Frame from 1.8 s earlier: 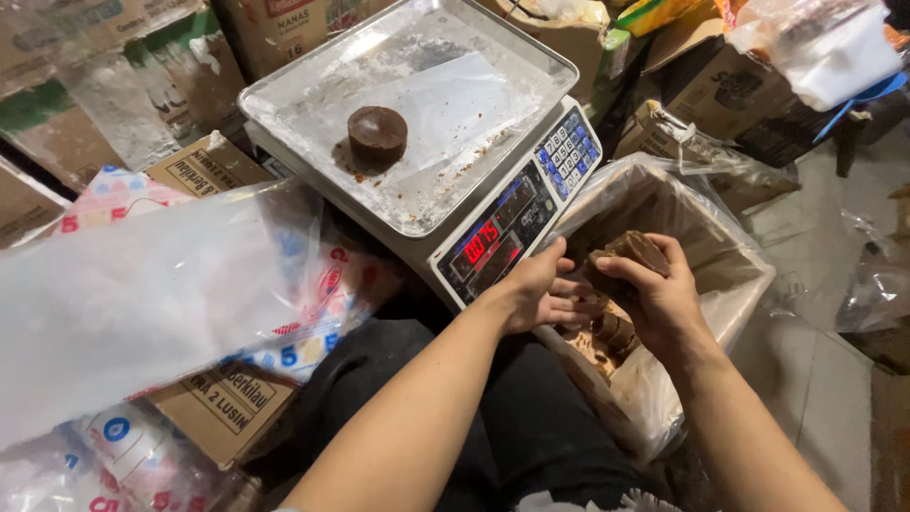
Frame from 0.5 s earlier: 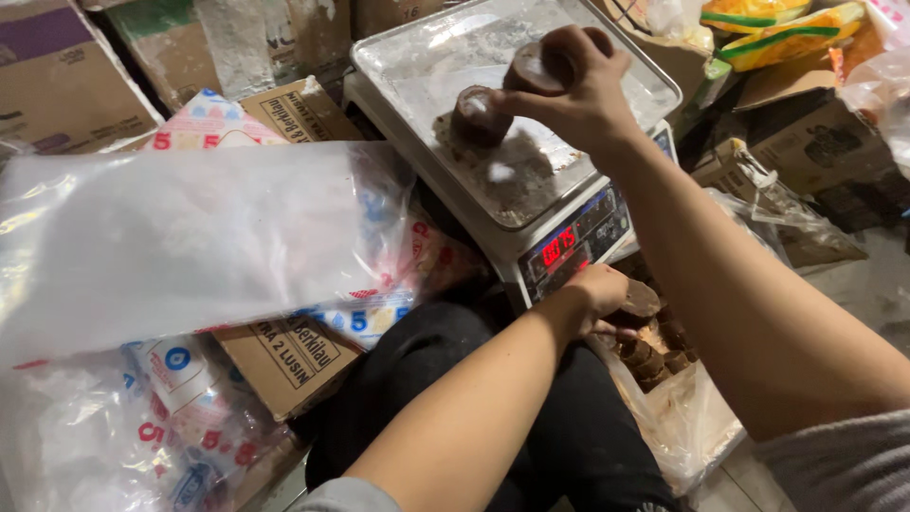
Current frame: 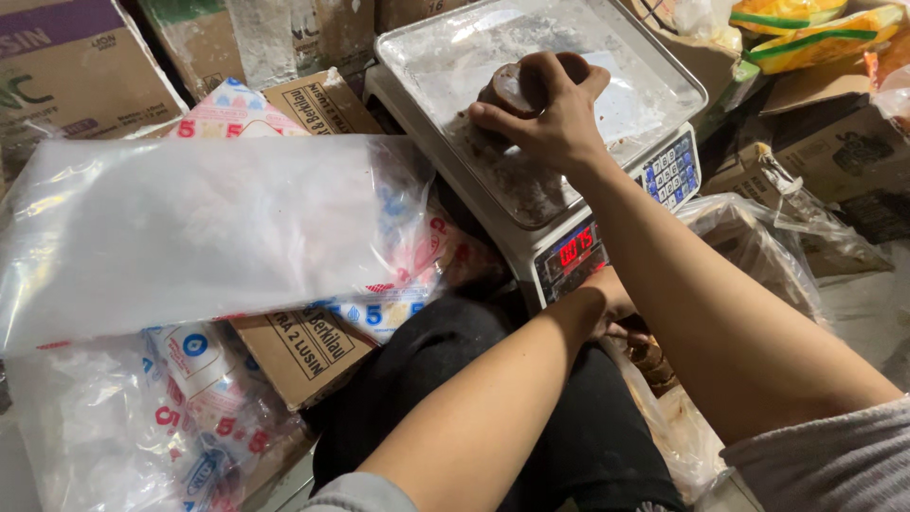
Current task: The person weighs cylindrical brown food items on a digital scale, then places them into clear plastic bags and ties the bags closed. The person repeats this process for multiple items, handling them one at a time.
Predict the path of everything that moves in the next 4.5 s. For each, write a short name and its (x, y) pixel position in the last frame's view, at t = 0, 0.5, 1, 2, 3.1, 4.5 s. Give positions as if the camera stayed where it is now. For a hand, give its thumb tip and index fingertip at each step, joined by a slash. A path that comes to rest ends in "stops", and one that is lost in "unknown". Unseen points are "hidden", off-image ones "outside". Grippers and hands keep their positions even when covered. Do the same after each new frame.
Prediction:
brown sugar disc with smooth top: (567, 71) (591, 105) (538, 48) (529, 74) stops
brown sugar disc with rough top: (648, 304) (649, 305) (644, 305) (633, 299) (584, 45) (516, 49)
left hand: (668, 300)/(667, 293) (645, 295)/(658, 298) (642, 301)/(660, 303) (636, 282)/(638, 284) (623, 235)/(636, 255) (634, 268)/(624, 272)
right hand: (478, 117)/(523, 66) (572, 103)/(568, 83) (518, 78)/(543, 2) (654, 339)/(649, 278) (570, 86)/outside (681, 326)/(691, 315)

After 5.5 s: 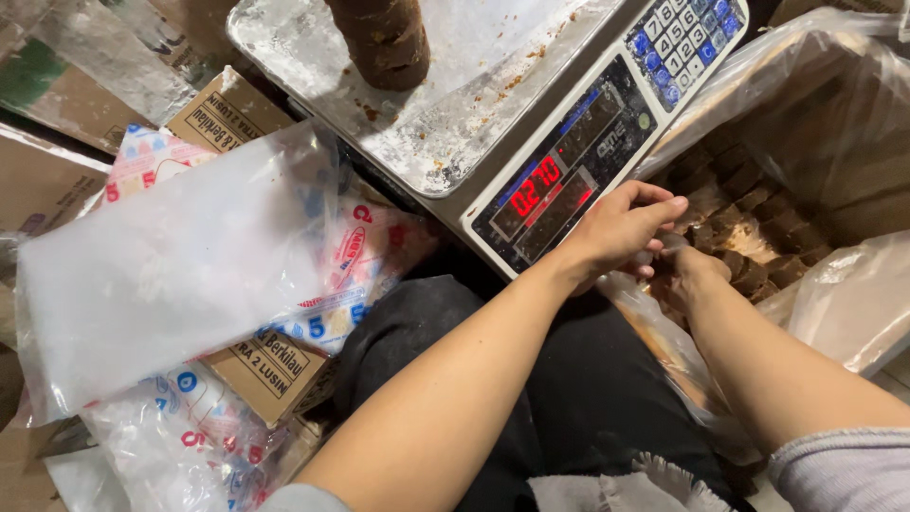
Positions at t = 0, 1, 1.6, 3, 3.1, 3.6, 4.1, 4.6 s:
short stack of brown sugar discs: hidden (695, 251) (784, 134) (465, 9) stops
left hand: (682, 204)/(671, 207) (683, 210)/(669, 208) (674, 210)/(668, 201) (676, 216)/(659, 194) (671, 221)/(655, 195) (676, 235)/(660, 213) (694, 235)/(679, 215) (705, 229)/(685, 212)
right hand: (665, 245)/(659, 244) (675, 260)/(725, 241) (770, 131)/(851, 109) outside (628, 13)/(637, 6) (734, 179)/(738, 181) (719, 250)/(768, 262) (710, 242)/(764, 261)

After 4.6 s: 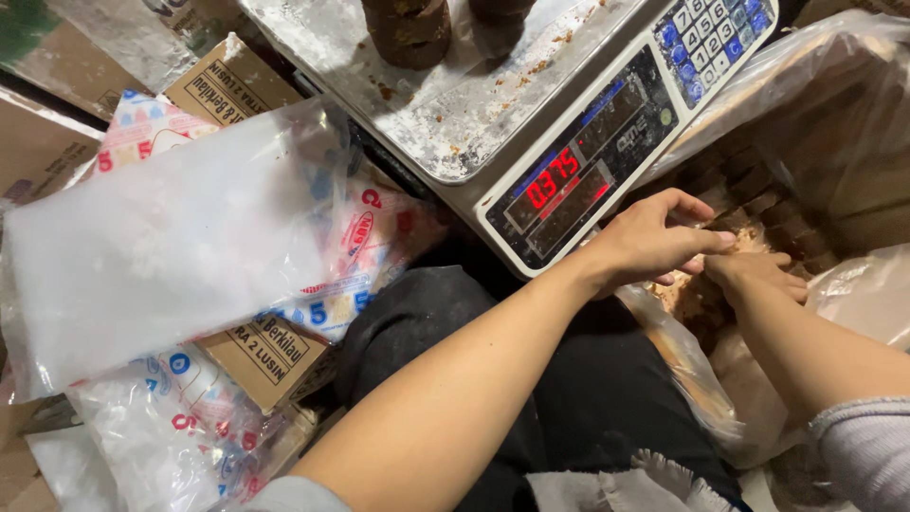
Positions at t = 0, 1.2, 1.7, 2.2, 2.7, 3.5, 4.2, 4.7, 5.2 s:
small brown sugar disc with white patch: hidden (772, 188) outside (475, 23) (469, 17) (471, 19) outside outside outside
brown sugar disc: hidden (768, 214) (522, 32) (469, 71) (464, 67) (468, 68) outside outside outside
brown sugar disc: hidden (765, 236) (518, 79) (472, 107) stops
left hand: (732, 241)/(708, 220) (704, 252)/(686, 220) (697, 248)/(679, 213) (702, 244)/(681, 210) (694, 249)/(673, 213) (698, 251)/(676, 218) (702, 256)/(678, 221) (700, 255)/(676, 217) (701, 248)/(680, 218)
right hand: (722, 246)/(775, 267) (780, 189)/(771, 198) outside (462, 27)/(477, 24) (512, 14)/(521, 7) (465, 79)/outside (522, 19)/outside outside (467, 102)/(524, 30)

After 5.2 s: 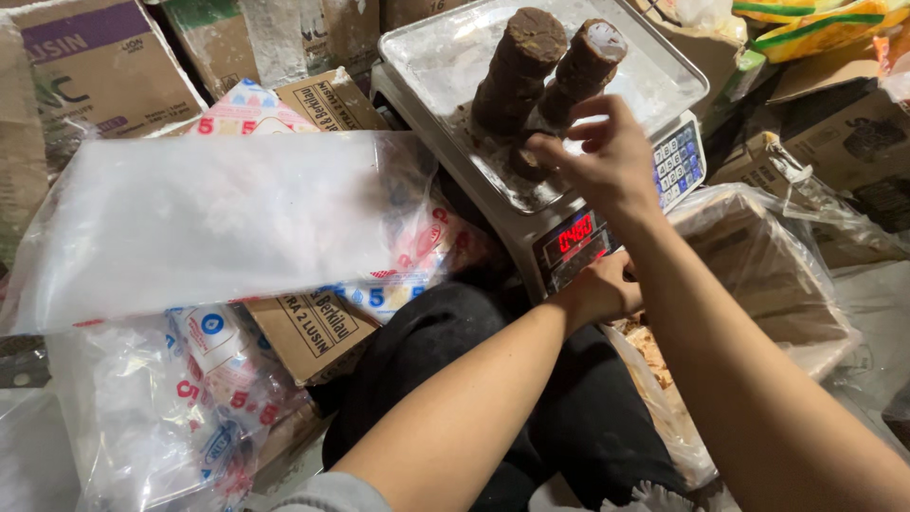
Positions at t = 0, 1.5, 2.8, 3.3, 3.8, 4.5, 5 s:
brown sugar disc: (533, 156) (655, 351) hidden hidden hidden hidden hidden
left hand: (658, 296)/(639, 280) (657, 299)/(639, 286) (619, 291)/(627, 283) (623, 292)/(627, 285) (628, 292)/(630, 286) (634, 290)/(631, 288) (639, 294)/(631, 290)
right hand: (541, 149)/(581, 120) (649, 342)/(675, 334) (608, 293)/(615, 279) (593, 286)/(605, 273) (599, 361)/(601, 369) (600, 267)/(601, 266) (598, 292)/(605, 281)

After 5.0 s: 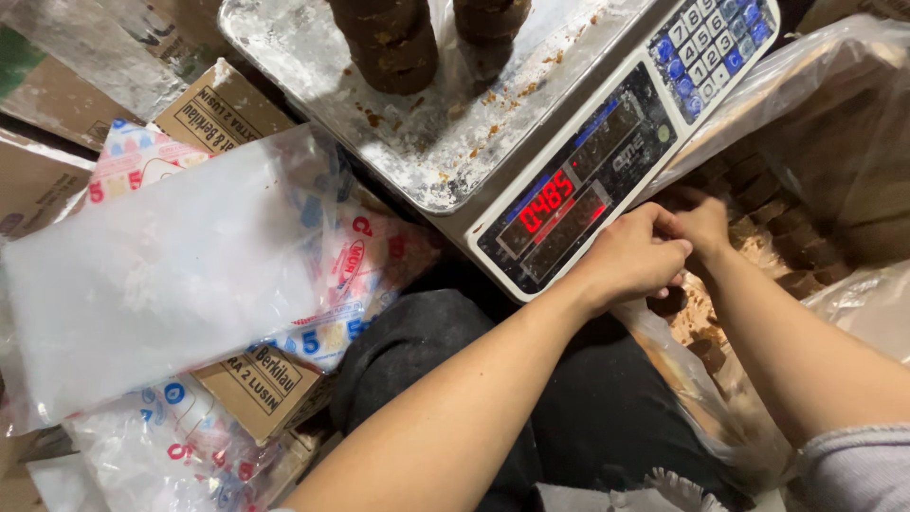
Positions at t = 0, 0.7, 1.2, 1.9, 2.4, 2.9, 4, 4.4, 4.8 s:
small brown sugar disc with white patch: hidden hidden hidden outside outside outside (786, 160) (737, 114) (481, 90)
dark brown sugar disc: hidden hidden hidden (580, 102) (466, 118) stops
left hand: (686, 245)/(679, 235) (690, 241)/(682, 230) (688, 242)/(680, 231) (689, 268)/(669, 253) (706, 258)/(684, 231) (689, 254)/(675, 224) (686, 262)/(672, 227) (694, 260)/(671, 229) (702, 263)/(679, 237)
right hand: (660, 212)/(670, 192) (653, 216)/(682, 187) (691, 219)/(676, 225) (562, 174)/(592, 86) (448, 130)/(494, 41) outside (748, 179)/(849, 136) (701, 147)/(792, 77) (444, 146)/(469, 42)

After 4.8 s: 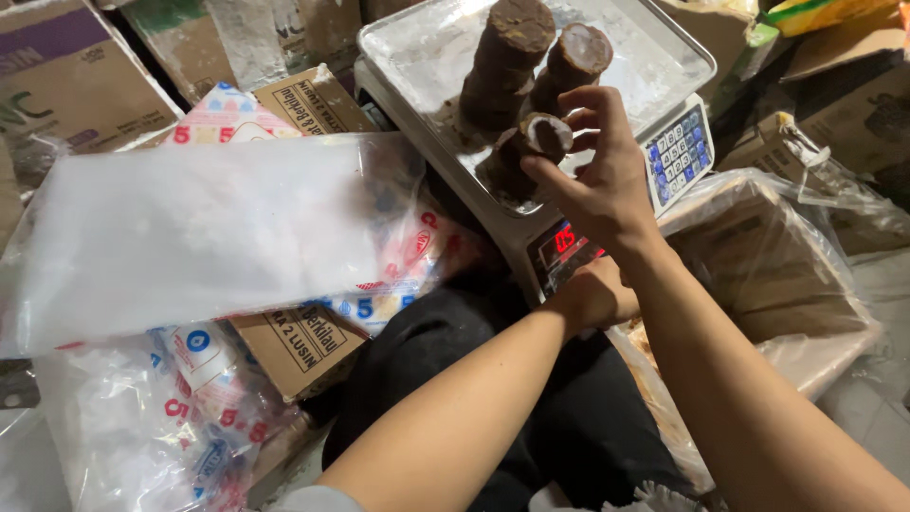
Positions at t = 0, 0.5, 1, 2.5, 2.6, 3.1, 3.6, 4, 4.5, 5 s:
brown sugar disc with rough top: (520, 26) (520, 25) (708, 118) hidden hidden hidden hidden hidden hidden hidden
clear plastic bag: (213, 235) (213, 235) (213, 235) (213, 235) (213, 235) (210, 236) (216, 241) (323, 227) (459, 232) (577, 286)
left hand: (659, 298)/(639, 283) (654, 301)/(628, 286) (644, 307)/(636, 289) (559, 254)/(559, 237) (490, 230)/(475, 208) (381, 242)/(370, 244) (348, 258)/(340, 264) (362, 265)/(335, 263) (582, 276)/(563, 274) (533, 263)/(549, 285)
right hand: (529, 161)/(569, 100) (492, 53)/outside (676, 136)/(752, 84) (633, 278)/(636, 259) (579, 272)/(581, 252) (422, 220)/(415, 199) (371, 237)/(419, 223) (452, 217)/(500, 178) (594, 317)/(574, 299) (676, 298)/(646, 287)

